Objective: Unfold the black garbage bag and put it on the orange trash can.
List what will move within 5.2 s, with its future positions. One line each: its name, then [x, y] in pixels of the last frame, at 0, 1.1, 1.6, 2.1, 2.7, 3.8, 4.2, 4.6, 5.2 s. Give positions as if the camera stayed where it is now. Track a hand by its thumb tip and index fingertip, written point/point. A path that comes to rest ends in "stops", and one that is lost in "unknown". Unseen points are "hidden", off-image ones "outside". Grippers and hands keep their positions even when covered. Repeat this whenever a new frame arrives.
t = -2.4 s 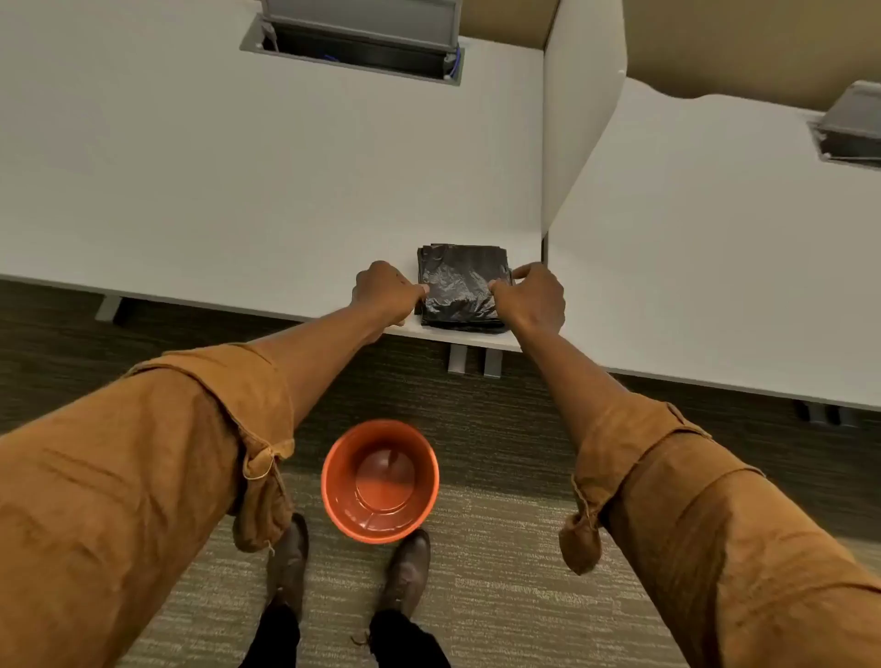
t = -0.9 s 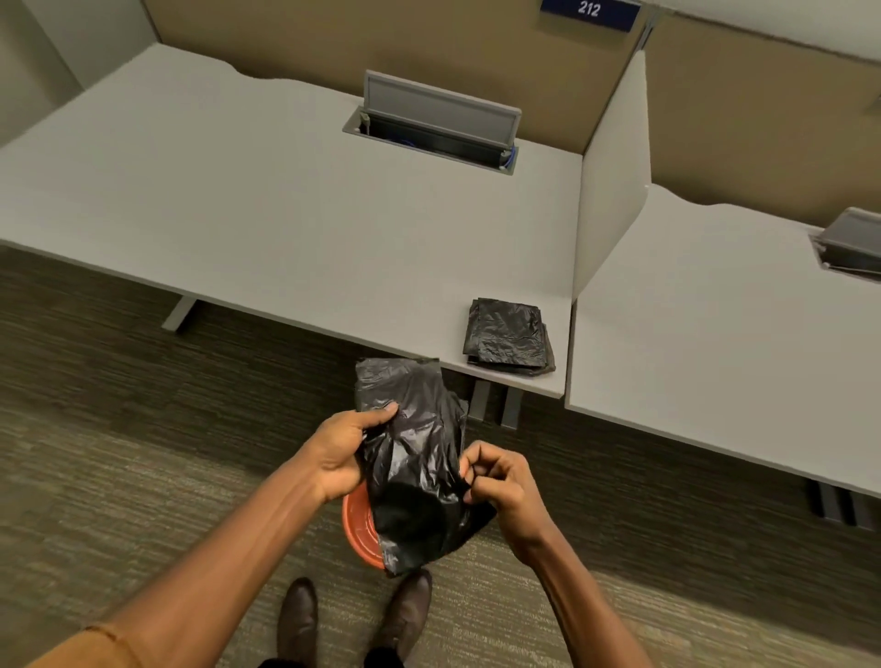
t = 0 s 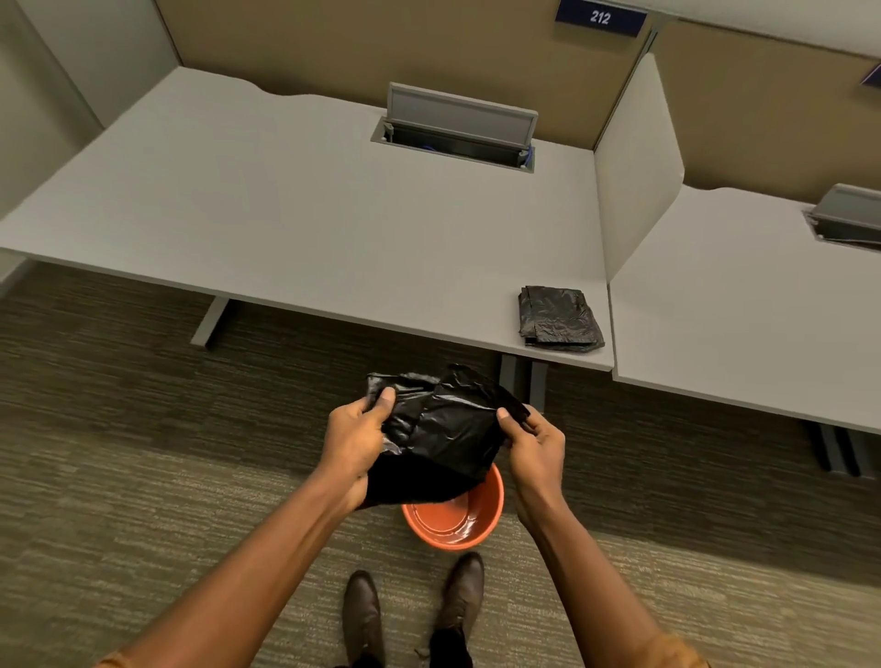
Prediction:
black garbage bag: [435, 431] [418, 441] [451, 451] [445, 461] [441, 491] [446, 461] [467, 469] [485, 491] [456, 490]
left hand: [393, 393]/[405, 400] [392, 417]/[407, 410] [386, 439]/[387, 437] [373, 403]/[377, 418] [410, 468]/[391, 461] [359, 439]/[364, 445] [370, 444]/[379, 447] [388, 451]/[403, 460] [375, 473]/[385, 483]
right hand: [500, 414]/[492, 406] [450, 459]/[452, 447] [520, 468]/[516, 456] [509, 493]/[505, 481] [526, 460]/[526, 459] [536, 526]/[544, 511] [573, 502]/[581, 488] [574, 498]/[560, 486] [533, 488]/[527, 494]

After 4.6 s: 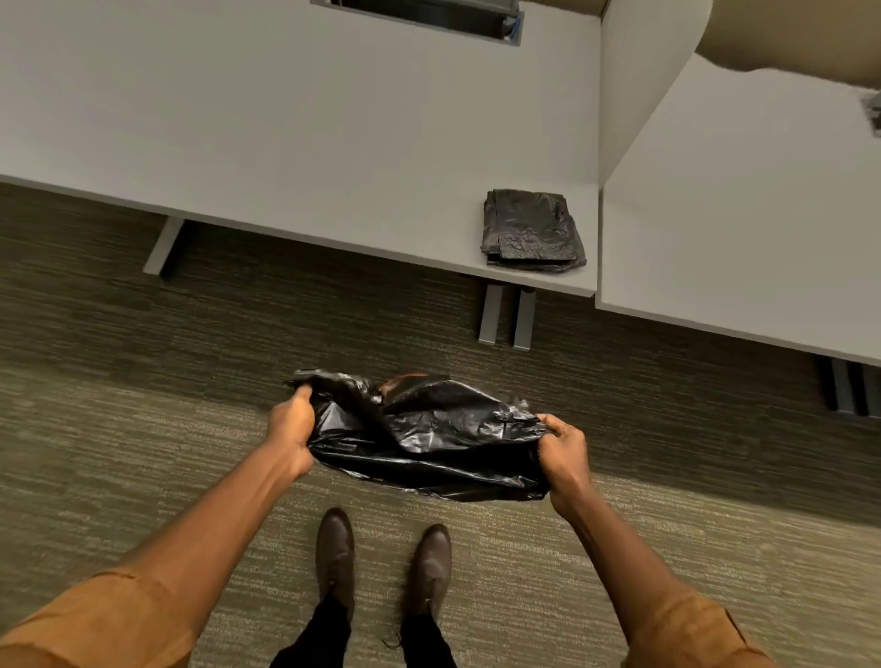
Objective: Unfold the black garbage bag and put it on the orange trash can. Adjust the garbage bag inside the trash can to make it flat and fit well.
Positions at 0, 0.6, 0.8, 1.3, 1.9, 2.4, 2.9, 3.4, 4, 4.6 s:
black garbage bag: [427, 437] [412, 431] [408, 445] [410, 453] [416, 445] [421, 439] stops
left hand: [313, 390]/[331, 400] [320, 413]/[335, 423] [331, 422]/[349, 430] [334, 433]/[349, 442] [346, 426]/[355, 435] [362, 398]/[363, 401] [372, 384]/[373, 382] [387, 379]/[386, 382] [371, 388]/[363, 398] [411, 476]/[384, 454]
right hand: [531, 446]/[516, 432] [497, 431]/[492, 436] [487, 445]/[480, 454] [474, 456]/[467, 461] [484, 457]/[477, 455] [481, 428]/[485, 425] [475, 406]/[473, 402] [466, 393]/[466, 397] [478, 411]/[478, 416] [424, 457]/[430, 436]

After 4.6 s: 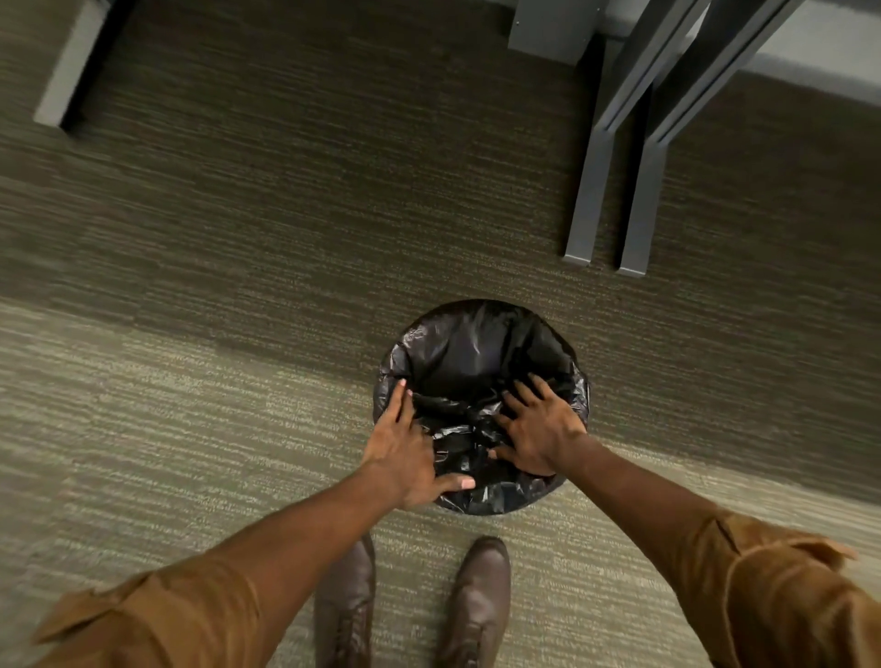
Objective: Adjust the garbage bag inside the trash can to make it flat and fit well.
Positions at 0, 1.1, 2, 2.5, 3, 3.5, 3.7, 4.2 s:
left hand: [471, 489]/[416, 435] [444, 401]/[428, 379] [412, 352]/[373, 338] [391, 398]/[368, 385] [418, 450]/[395, 466] [423, 474]/[419, 457] [404, 436]/[404, 444] [400, 402]/[391, 407]
right hand: [489, 449]/[495, 409] [501, 315]/[502, 315] [585, 359]/[591, 368] [553, 446]/[562, 426] [529, 457]/[559, 485] [508, 474]/[506, 461] [558, 461]/[543, 465] [548, 430]/[560, 425]

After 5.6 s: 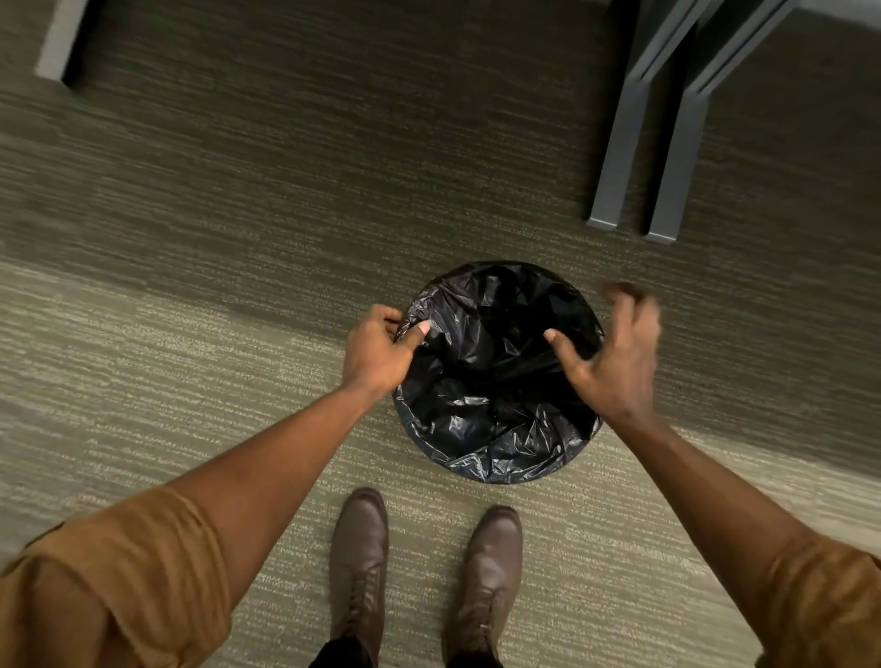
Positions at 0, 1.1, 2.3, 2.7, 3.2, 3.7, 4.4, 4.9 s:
black garbage bag: [498, 372] [499, 371] [501, 374] [498, 373] [501, 373] [501, 378] [493, 374] [491, 307]
orange trash can: [498, 372] [498, 372] [498, 372] [498, 372] [498, 372] [501, 379] [493, 374] [490, 305]
left hand: [421, 325]/[402, 317] [423, 314]/[407, 313] [419, 384]/[398, 397] [417, 398]/[418, 402] [420, 389]/[392, 391] [417, 391]/[396, 405] [412, 402]/[386, 398] [396, 320]/[357, 267]
right hand: [548, 335]/[598, 294] [501, 214]/[519, 252] [610, 304]/[619, 332] [578, 318]/[576, 345] [603, 397]/[606, 411] [559, 419]/[552, 415] [544, 451]/[568, 441] [560, 387]/[583, 372]

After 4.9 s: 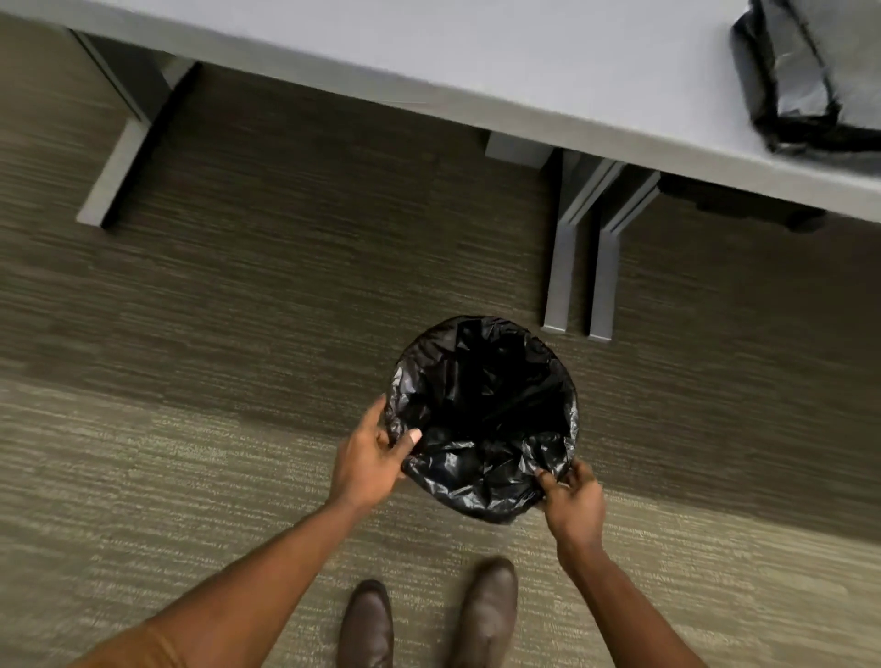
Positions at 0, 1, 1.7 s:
black garbage bag: [482, 417] [534, 319] [535, 317]
orange trash can: [482, 417] [534, 319] [535, 317]
left hand: [416, 434]/[381, 393] [487, 339]/[476, 307] [493, 329]/[463, 308]
right hand: [537, 475]/[552, 462] [578, 361]/[588, 352] [582, 349]/[591, 347]

